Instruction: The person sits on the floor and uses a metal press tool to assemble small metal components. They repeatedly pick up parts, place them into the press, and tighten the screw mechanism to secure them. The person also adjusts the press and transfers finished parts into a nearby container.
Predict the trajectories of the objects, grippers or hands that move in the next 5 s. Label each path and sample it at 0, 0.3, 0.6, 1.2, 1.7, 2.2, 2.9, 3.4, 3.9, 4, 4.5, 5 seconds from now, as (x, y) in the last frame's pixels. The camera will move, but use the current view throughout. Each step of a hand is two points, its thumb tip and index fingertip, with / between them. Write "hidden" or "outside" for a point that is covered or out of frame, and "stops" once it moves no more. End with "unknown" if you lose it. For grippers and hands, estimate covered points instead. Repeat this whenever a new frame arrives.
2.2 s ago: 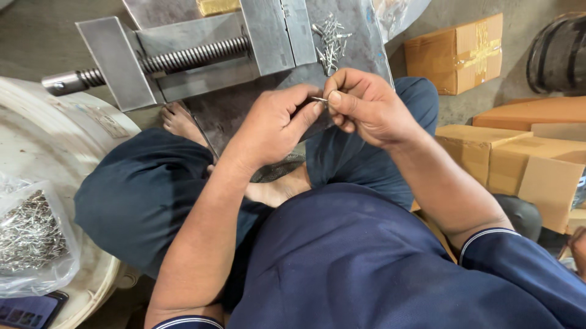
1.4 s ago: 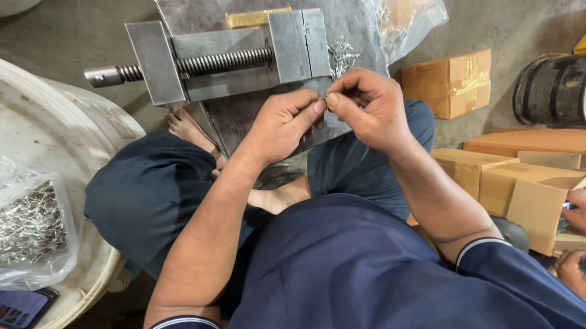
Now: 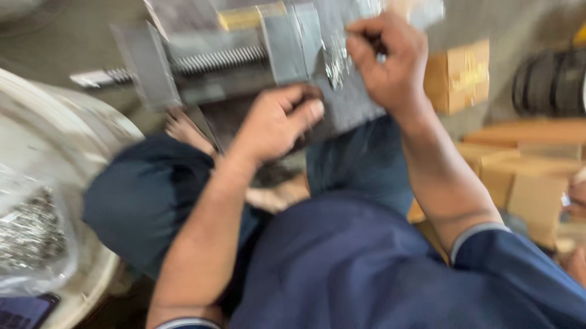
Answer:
small metal pin: hidden hidden hidden (325, 98) (328, 106) (326, 33) (306, 32) hidden hidden hidden hidden hidden
left hand: (318, 109)/(322, 101) (313, 110)/(319, 104) (313, 109)/(319, 102) (315, 109)/(321, 103) (323, 112)/(326, 110) (319, 104)/(326, 102) (321, 107)/(324, 99) (319, 110)/(324, 103) (317, 109)/(320, 103) (316, 110)/(318, 102) (323, 108)/(317, 105) (316, 101)/(308, 97)
right hand: (350, 36)/(350, 29) (346, 95)/(349, 87) (331, 96)/(334, 92) (334, 110)/(334, 102) (341, 101)/(337, 102) (333, 31)/(339, 26) (313, 33)/(318, 27) (354, 63)/(358, 56) (334, 94)/(339, 87) (332, 94)/(337, 90) (342, 90)/(342, 82) (326, 93)/(331, 84)

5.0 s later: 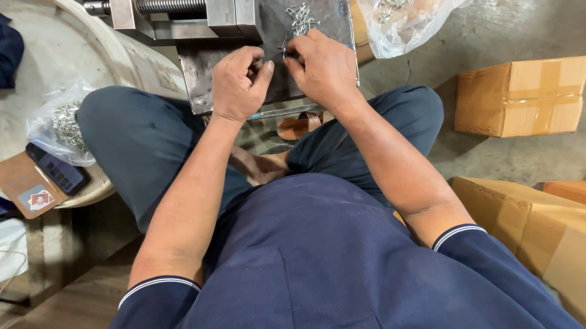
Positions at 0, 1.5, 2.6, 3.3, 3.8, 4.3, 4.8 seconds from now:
left hand: (271, 64)/(262, 58) (271, 72)/(273, 62) (220, 49)/(192, 17) (221, 52)/(194, 10) (270, 74)/(264, 56) (274, 62)/(270, 50) (268, 62)/(268, 59)
right hand: (286, 60)/(291, 51) (286, 59)/(290, 53) (255, 42)/outside (293, 60)/(293, 46) (288, 55)/(292, 47) (291, 50)/(295, 46) (287, 53)/(292, 50)

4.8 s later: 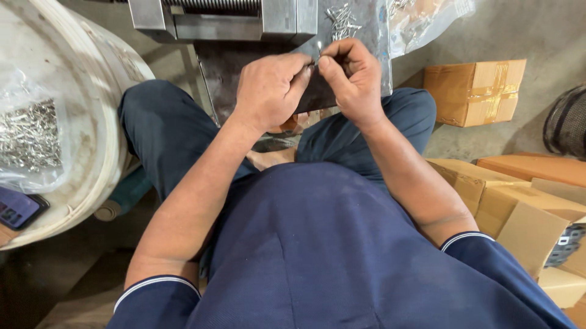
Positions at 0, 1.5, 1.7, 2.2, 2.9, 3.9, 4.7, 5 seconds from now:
small metal pin: hidden hidden hidden (313, 57) (313, 68) outside outside outside
left hand: (309, 71)/(308, 67) (305, 70)/(301, 52) (304, 72)/(301, 57) (303, 72)/(300, 59) (303, 77)/(305, 67) (309, 76)/(306, 60) stops
right hand: (323, 60)/(327, 56) (332, 2)/outside (338, 55)/(341, 49) (327, 63)/(327, 54) (320, 71)/(320, 68) outside outside outside

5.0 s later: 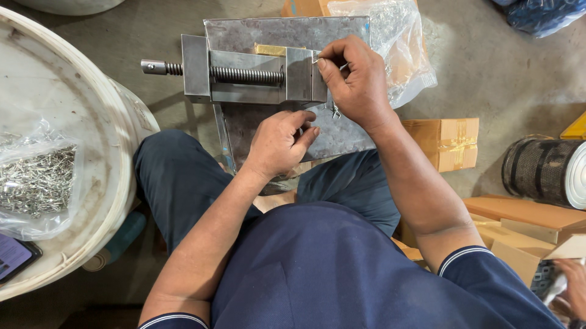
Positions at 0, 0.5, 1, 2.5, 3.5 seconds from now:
right hand: (321, 61)/(325, 57) (338, 81)/(343, 75) (326, 112)/(326, 105) (344, 82)/(346, 75) (320, 129)/(324, 124)

